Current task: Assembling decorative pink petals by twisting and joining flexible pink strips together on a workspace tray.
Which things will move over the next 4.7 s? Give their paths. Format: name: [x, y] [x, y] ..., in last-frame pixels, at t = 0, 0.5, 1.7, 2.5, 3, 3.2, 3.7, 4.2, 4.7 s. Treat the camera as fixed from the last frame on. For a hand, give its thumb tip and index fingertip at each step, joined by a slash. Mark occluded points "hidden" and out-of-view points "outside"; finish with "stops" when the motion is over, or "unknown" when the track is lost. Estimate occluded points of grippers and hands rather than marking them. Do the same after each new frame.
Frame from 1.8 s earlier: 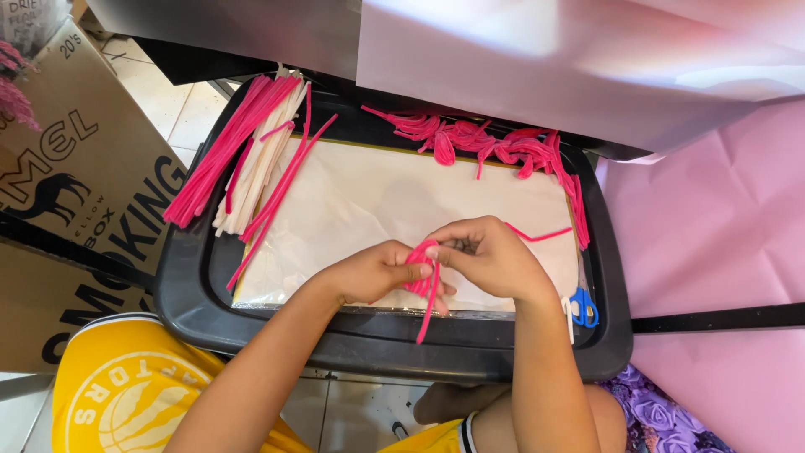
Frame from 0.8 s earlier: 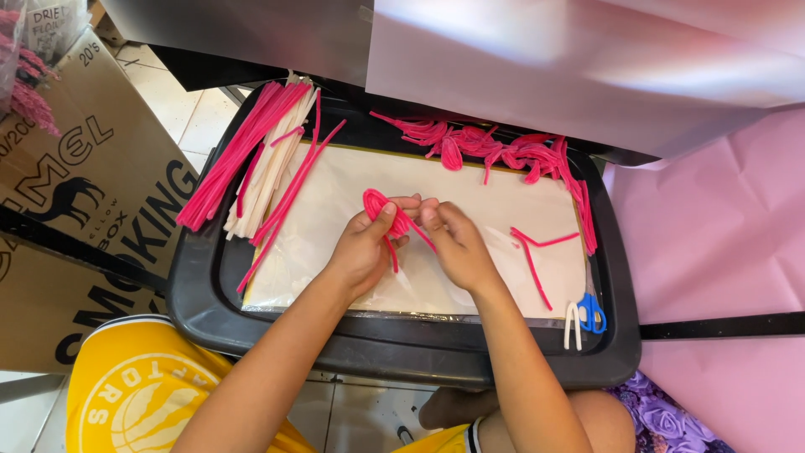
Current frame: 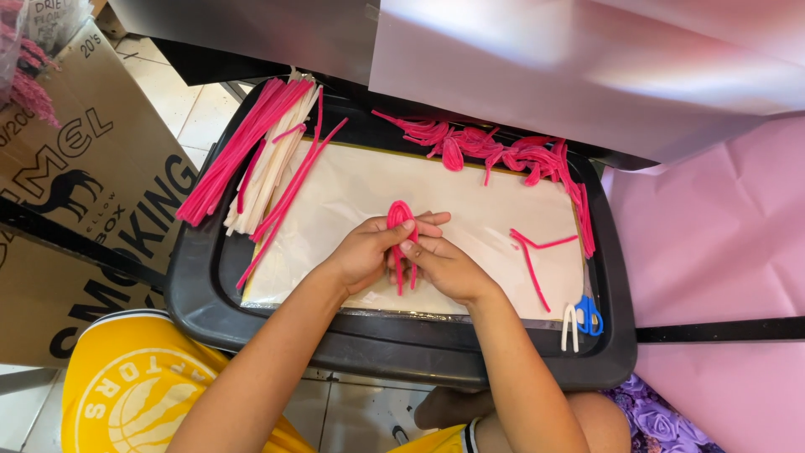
pink pipe cleaner petal: [401, 232] [405, 236] [400, 240] [401, 290] [416, 297] [423, 250] [415, 228] [411, 227] [412, 237]
left hand: [414, 220]/[440, 230] [423, 221]/[425, 242] [417, 222]/[440, 221] [401, 279]/[405, 295] [415, 301]/[403, 319] [423, 251]/[425, 276] [423, 217]/[426, 236] [419, 219]/[418, 240] [420, 232]/[419, 251]
right hand: [401, 243]/[387, 256] [398, 254]/[383, 258] [386, 254]/[394, 288] [416, 302]/[437, 319] [428, 298]/[440, 322] [461, 239]/[446, 225] [426, 213]/[421, 223] [421, 210]/[409, 218] [416, 214]/[409, 226]

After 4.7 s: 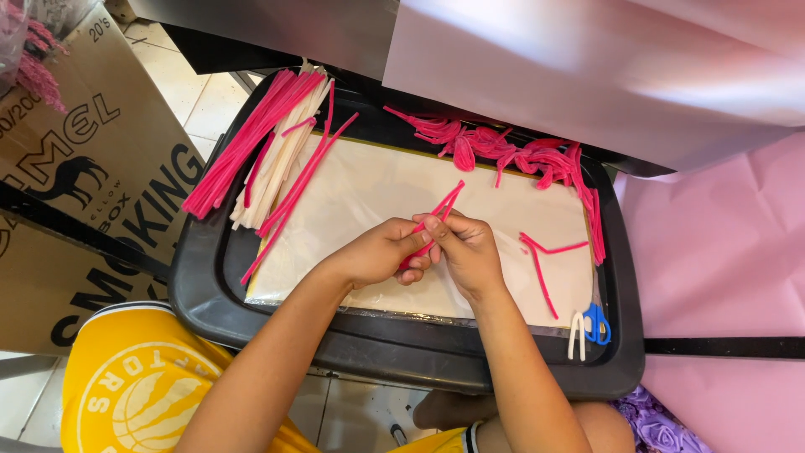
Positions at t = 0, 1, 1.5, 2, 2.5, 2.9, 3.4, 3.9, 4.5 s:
pink pipe cleaner petal: [421, 239] [424, 237] [419, 252] [416, 268] [416, 242] [415, 250] [415, 252] [414, 260] [415, 252]
left hand: [430, 235]/[428, 254] [432, 243]/[430, 261] [428, 256]/[415, 273] [427, 276]/[409, 290] [422, 249]/[414, 265] [422, 258]/[415, 274] [416, 258]/[408, 274] [422, 266]/[410, 282] [422, 257]/[410, 275]
right hand: [426, 216]/[419, 228] [426, 236]/[426, 234] [431, 259]/[432, 256] [430, 275]/[428, 272] [424, 238]/[429, 229] [433, 251]/[424, 247] [440, 260]/[431, 258] [430, 267]/[428, 270] [427, 268]/[421, 253]

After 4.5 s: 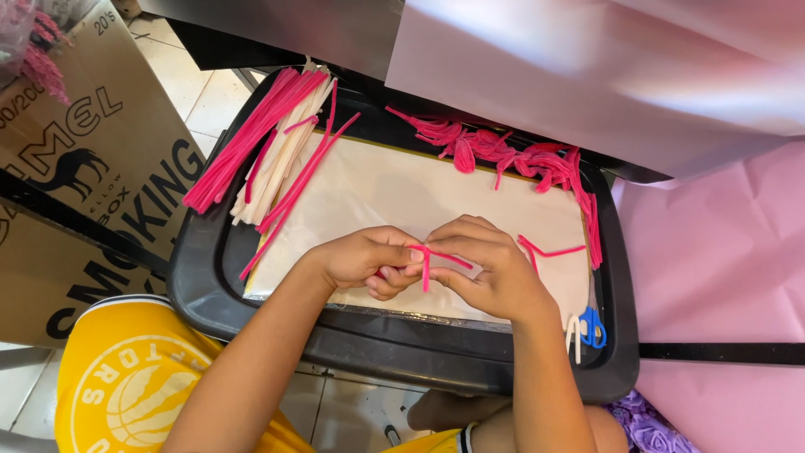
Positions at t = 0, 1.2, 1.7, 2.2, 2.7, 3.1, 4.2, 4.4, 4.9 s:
pink pipe cleaner petal: [414, 252] [416, 248] [414, 245] [416, 249] [412, 249] [412, 261] [407, 259] [404, 243] [424, 235]
left hand: [421, 257]/[408, 274] [429, 259]/[417, 273] [421, 254]/[410, 265] [421, 256]/[411, 272] [417, 258]/[407, 269] [417, 266]/[399, 278] [415, 265]/[394, 280] [416, 253]/[399, 270] [430, 238]/[428, 259]
right hand: [426, 268]/[420, 252] [423, 245]/[434, 249] [433, 250]/[423, 248] [427, 251]/[427, 252] [437, 263]/[419, 247] [421, 273]/[421, 266] [411, 266]/[412, 263] [415, 240]/[417, 247] [436, 225]/[433, 244]

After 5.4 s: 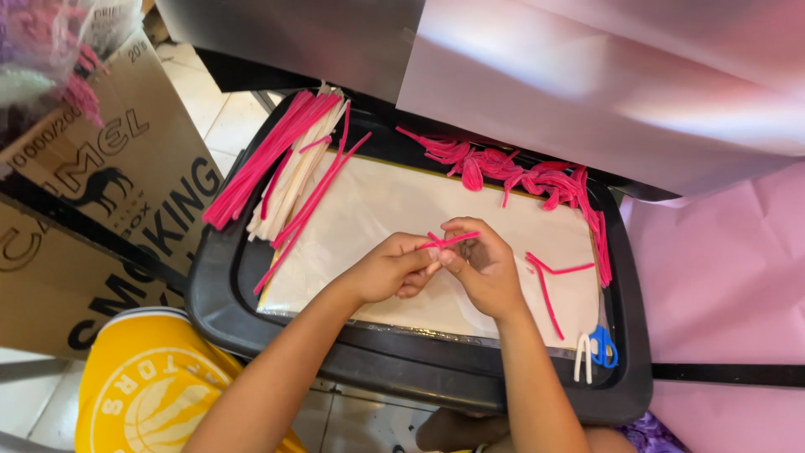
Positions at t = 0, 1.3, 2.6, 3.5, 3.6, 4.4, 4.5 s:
pink pipe cleaner petal: [429, 248] [437, 267] [426, 244] [422, 235] [435, 233] [426, 224] [423, 226]
left hand: [437, 253]/[430, 271] [436, 277]/[424, 289] [443, 247]/[441, 243] [434, 223]/[438, 222] [441, 228]/[444, 219] [431, 236]/[428, 220] [433, 235]/[429, 219]
right hand: [437, 252]/[443, 224] [440, 287]/[447, 284] [436, 256]/[427, 267] [426, 266]/[409, 267] [427, 263]/[412, 260] [423, 247]/[427, 246] [426, 247]/[427, 245]

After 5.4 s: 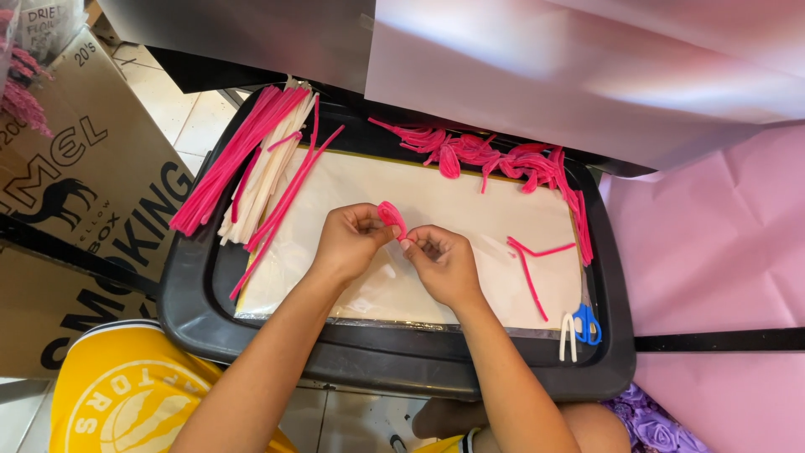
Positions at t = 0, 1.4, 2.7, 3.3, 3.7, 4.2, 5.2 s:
pink pipe cleaner petal: [392, 221] [398, 220] [398, 217] [424, 244] [419, 246] [415, 235] [411, 246]
left hand: [404, 231]/[397, 221] [411, 235]/[406, 229] [411, 238]/[406, 238] [425, 265]/[427, 265] [414, 256]/[411, 269] [404, 240]/[401, 264] [401, 250]/[403, 270]
right hand: [404, 246]/[403, 245] [404, 240]/[400, 236] [404, 245]/[407, 261] [412, 238]/[410, 245] [422, 227]/[410, 232] [421, 226]/[407, 231] [417, 236]/[417, 225]

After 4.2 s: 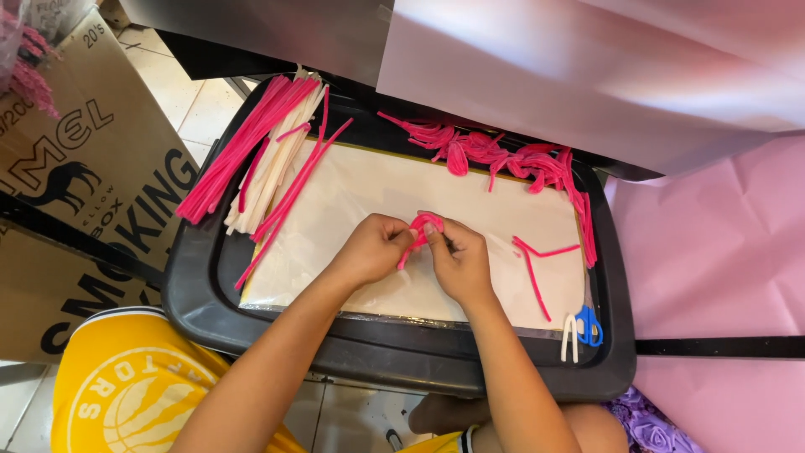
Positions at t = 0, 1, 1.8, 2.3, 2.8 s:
pink pipe cleaner petal: [421, 230] [418, 241] [424, 248] [427, 241] [430, 242]
left hand: [410, 235]/[407, 260] [407, 246]/[409, 266] [413, 253]/[413, 269] [421, 255]/[426, 269] [423, 249]/[422, 268]
right hand: [429, 222]/[415, 226] [424, 231]/[423, 221] [414, 239]/[399, 236] [443, 225]/[426, 221] [431, 229]/[420, 227]

